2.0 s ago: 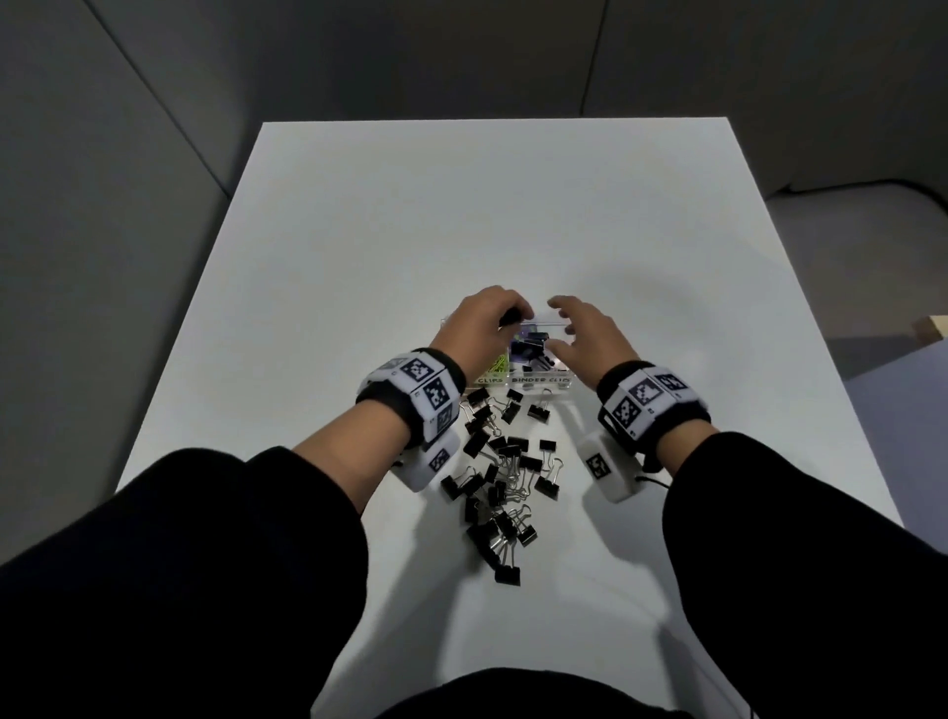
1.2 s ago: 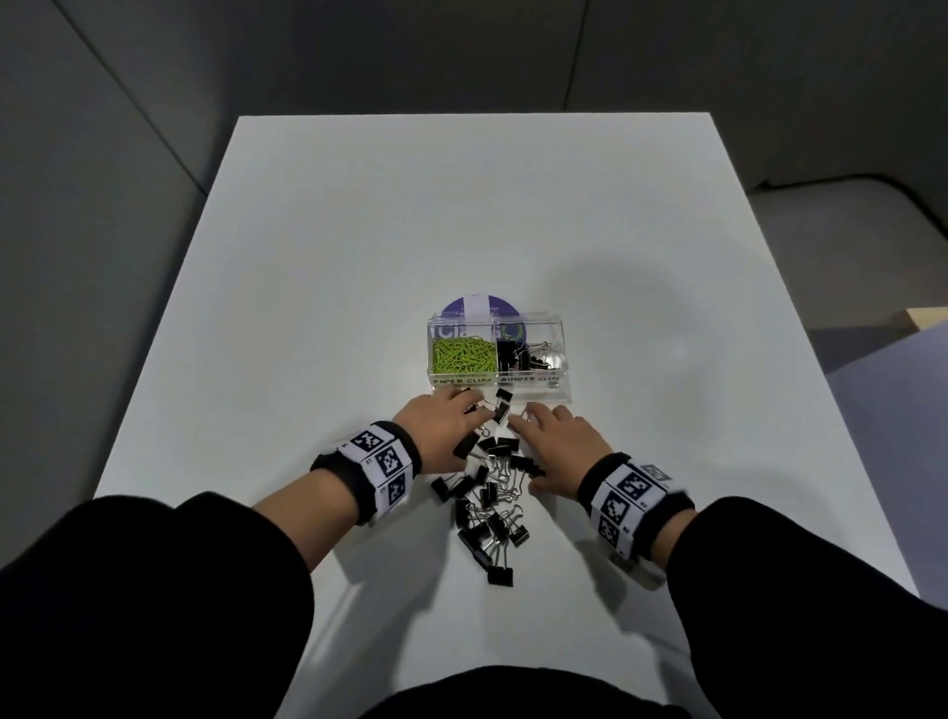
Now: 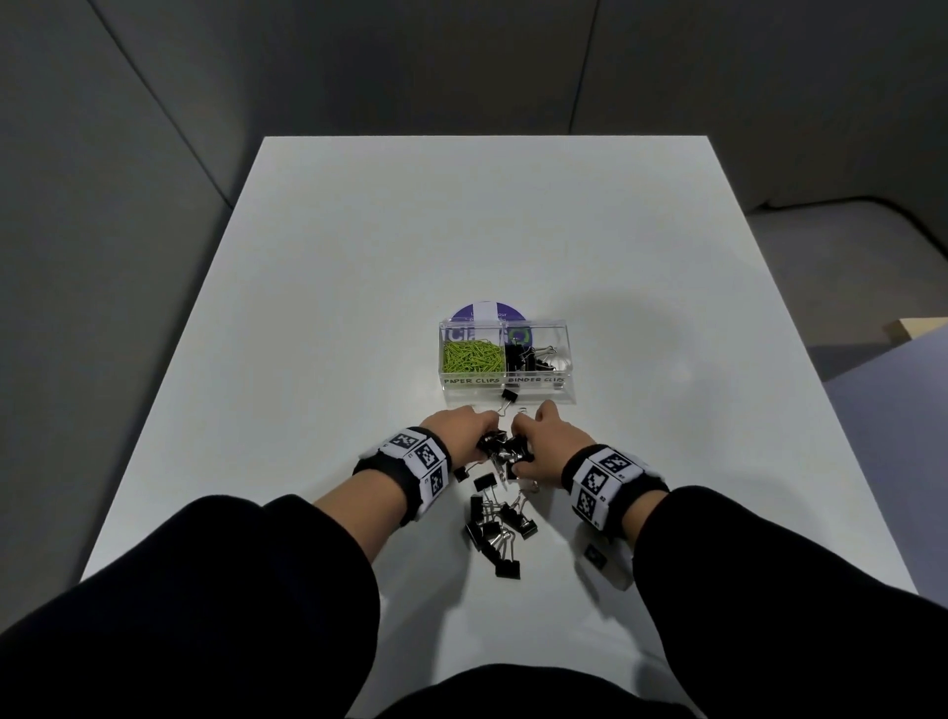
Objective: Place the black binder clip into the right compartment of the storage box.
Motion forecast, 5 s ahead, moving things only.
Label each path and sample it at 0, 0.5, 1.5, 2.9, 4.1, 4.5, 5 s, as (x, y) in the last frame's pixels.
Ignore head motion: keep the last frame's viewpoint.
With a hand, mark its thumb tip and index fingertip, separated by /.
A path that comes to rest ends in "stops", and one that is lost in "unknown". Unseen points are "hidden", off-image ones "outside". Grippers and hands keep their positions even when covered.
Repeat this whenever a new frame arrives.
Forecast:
bunch of black binder clips: (489, 442) (475, 432) (536, 329) hidden hidden hidden hidden
bunch of black binder clips: hidden hidden hidden (494, 449) (467, 385) (527, 334) hidden
bunch of black binder clips: hidden hidden hidden (528, 454) (546, 347) (543, 351) hidden
left hand: (483, 454)/(487, 427) (474, 437)/(485, 423) (540, 333)/(553, 323) (487, 481)/(494, 433) (475, 387)/(486, 377) (520, 335)/(537, 328) (507, 402)/(501, 399)
right hand: (515, 469)/(518, 435) (534, 450)/(528, 433) (569, 380)/(565, 385) (519, 487)/(528, 440) (539, 360)/(539, 336) (562, 355)/(553, 345) (548, 440)/(536, 433)

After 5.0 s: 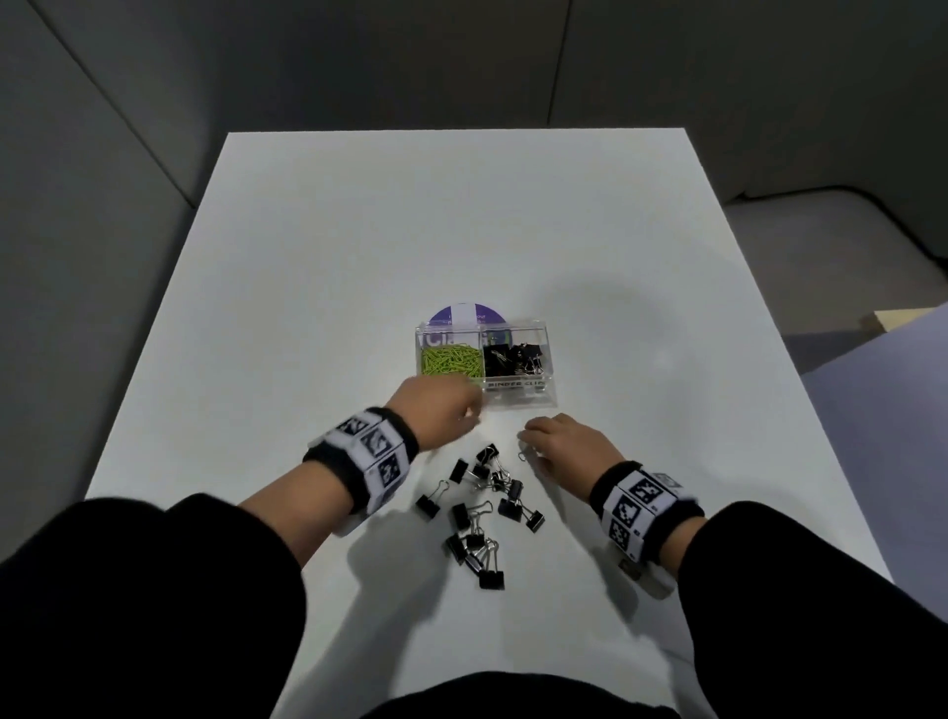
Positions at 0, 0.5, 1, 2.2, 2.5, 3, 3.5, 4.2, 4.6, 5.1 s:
black binder clip: (428, 506) (434, 492) (445, 486) hidden hidden hidden hidden hidden hidden hidden
bunch of black binder clips: hidden hidden hidden (478, 514) (464, 504) (451, 428) (505, 329) hidden hidden hidden
bunch of black binder clips: (521, 514) (521, 514) (521, 514) (520, 506) (521, 508) (527, 417) (535, 349) hidden hidden hidden
bunch of black binder clips: hidden hidden hidden hidden (491, 463) (491, 463) (491, 463) (487, 469) (496, 464) (516, 448)
left hand: (486, 410)/(480, 406) (435, 501)/(428, 493) (434, 493)/(451, 478) (470, 513)/(467, 486) (453, 505)/(456, 488) (457, 425)/(462, 418) (510, 327)/(512, 320) (465, 517)/(459, 454) (471, 486)/(475, 445) (459, 466)/(476, 439)
right hand: (530, 446)/(518, 439) (547, 465)/(539, 458) (567, 494)/(559, 495) (505, 522)/(519, 480) (515, 513)/(522, 488) (527, 407)/(529, 411) (542, 340)/(532, 332) (491, 495)/(475, 445) (506, 461)/(498, 452) (521, 455)/(523, 452)

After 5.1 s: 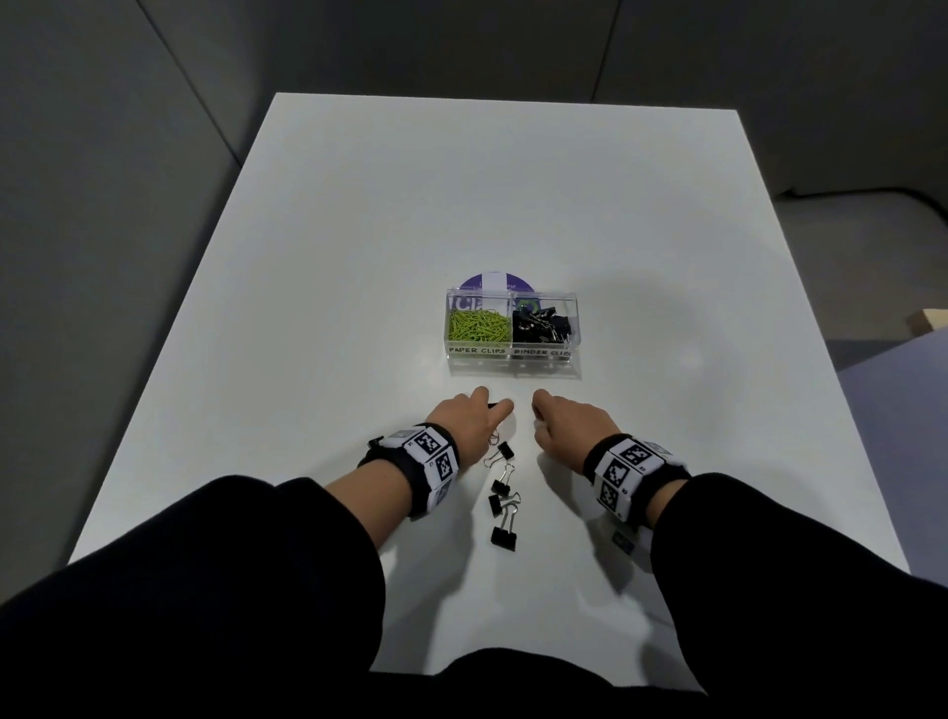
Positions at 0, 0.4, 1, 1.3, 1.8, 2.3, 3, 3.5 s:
black binder clip: (501, 488) (501, 488) (507, 467) (507, 466) (532, 462) hidden hidden hidden
black binder clip: (505, 451) (507, 452) (529, 446) hidden hidden hidden hidden hidden
bunch of black binder clips: (538, 415) hidden hidden hidden (531, 459) (557, 465) (576, 385) (531, 312)
left hand: (480, 427)/(498, 404) (483, 427)/(485, 404) (465, 431)/(465, 402) (462, 416)/(451, 412) (509, 484)/(478, 463) (500, 496)/(498, 491) (483, 537)/(503, 517) (497, 471)/(498, 457)
right hand: (542, 422)/(544, 419) (513, 457)/(504, 434) (533, 448)/(537, 442) (518, 451)/(502, 443) (531, 465)/(534, 452) (561, 464)/(564, 459) (571, 378)/(559, 355) (529, 298)/(532, 300)

